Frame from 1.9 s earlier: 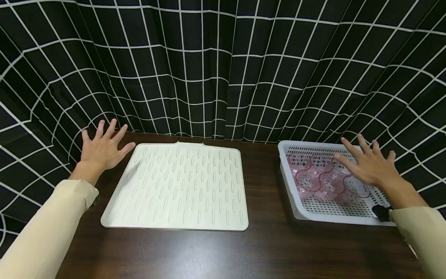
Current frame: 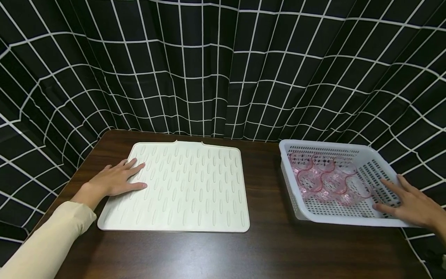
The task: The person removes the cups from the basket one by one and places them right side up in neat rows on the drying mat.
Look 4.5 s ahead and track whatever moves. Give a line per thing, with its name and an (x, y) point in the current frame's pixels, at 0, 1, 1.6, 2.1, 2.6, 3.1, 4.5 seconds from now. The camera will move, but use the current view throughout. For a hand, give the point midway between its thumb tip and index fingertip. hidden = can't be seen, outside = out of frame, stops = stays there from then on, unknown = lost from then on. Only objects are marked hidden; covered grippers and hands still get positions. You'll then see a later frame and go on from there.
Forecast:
white perforated plastic basket: (339, 184) (323, 177) (313, 173) (307, 171) stops
clear pink cup: (353, 190) (353, 190) (353, 190) (353, 190) (353, 190) (353, 190) (316, 176)
right hand: (386, 190) (366, 181) (354, 179) (347, 178) (346, 170) (325, 159) (320, 173)

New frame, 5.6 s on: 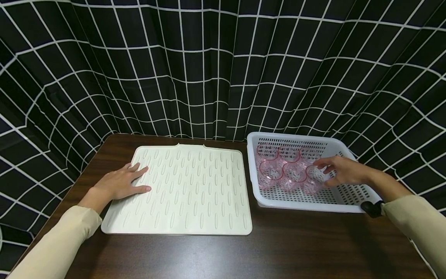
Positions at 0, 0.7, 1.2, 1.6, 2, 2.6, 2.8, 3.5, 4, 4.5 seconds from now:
clear pink cup: (316, 178) (318, 166) (317, 157) (303, 150) (284, 149) (246, 165) (236, 174) (221, 199) (224, 200) (225, 198)
right hand: (320, 175) (325, 161) (326, 151) (314, 144) (294, 143) (253, 163) (243, 171) (225, 196) (227, 196) (258, 155)

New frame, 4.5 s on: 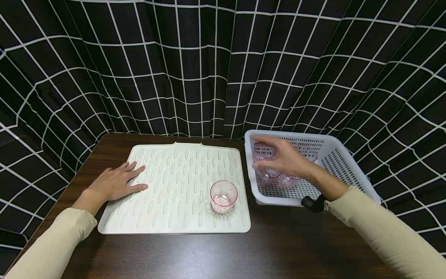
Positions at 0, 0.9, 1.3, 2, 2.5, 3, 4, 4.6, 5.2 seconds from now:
clear pink cup: (309, 155) (309, 155) (306, 157) (306, 153) (306, 140) (293, 135) (255, 136) (236, 142) (219, 153)
right hand: (256, 153) (306, 143) (308, 149) (312, 147) (316, 132) (302, 127) (259, 131) (240, 136) (222, 147)

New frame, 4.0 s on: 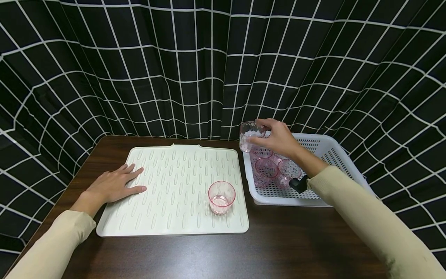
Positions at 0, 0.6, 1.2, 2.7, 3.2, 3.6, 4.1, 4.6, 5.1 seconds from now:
clear pink cup: (251, 136) (233, 143) (216, 154) (221, 163) stops
right hand: (256, 131) (237, 136) (219, 148) (218, 144) (239, 143) (270, 153) (291, 159) (295, 167) (293, 172)

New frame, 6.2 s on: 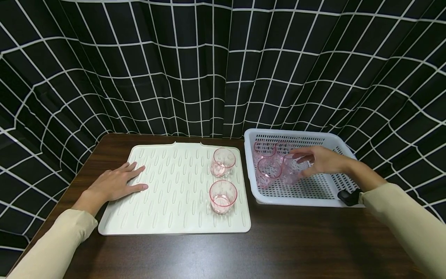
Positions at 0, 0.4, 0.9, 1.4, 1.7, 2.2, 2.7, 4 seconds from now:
clear pink cup: (294, 168) (293, 156) (281, 141) (250, 140) (227, 147) (198, 168) (186, 189) (183, 194)
right hand: (298, 163) (300, 149) (288, 134) (258, 132) (233, 141) (201, 163) (189, 183) (214, 171)

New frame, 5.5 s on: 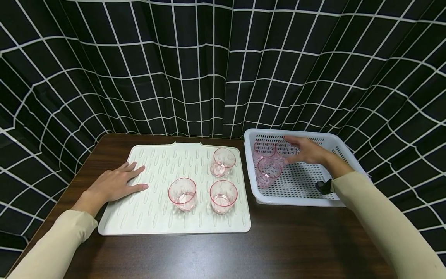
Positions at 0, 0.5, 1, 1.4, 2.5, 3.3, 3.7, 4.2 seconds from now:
clear pink cup: (284, 153) (284, 153) (288, 145) (289, 132) (231, 131) (196, 150) (189, 158) (186, 163)
right hand: (288, 150) (288, 151) (295, 139) (296, 125) (236, 125) (200, 145) (193, 154) (191, 158)

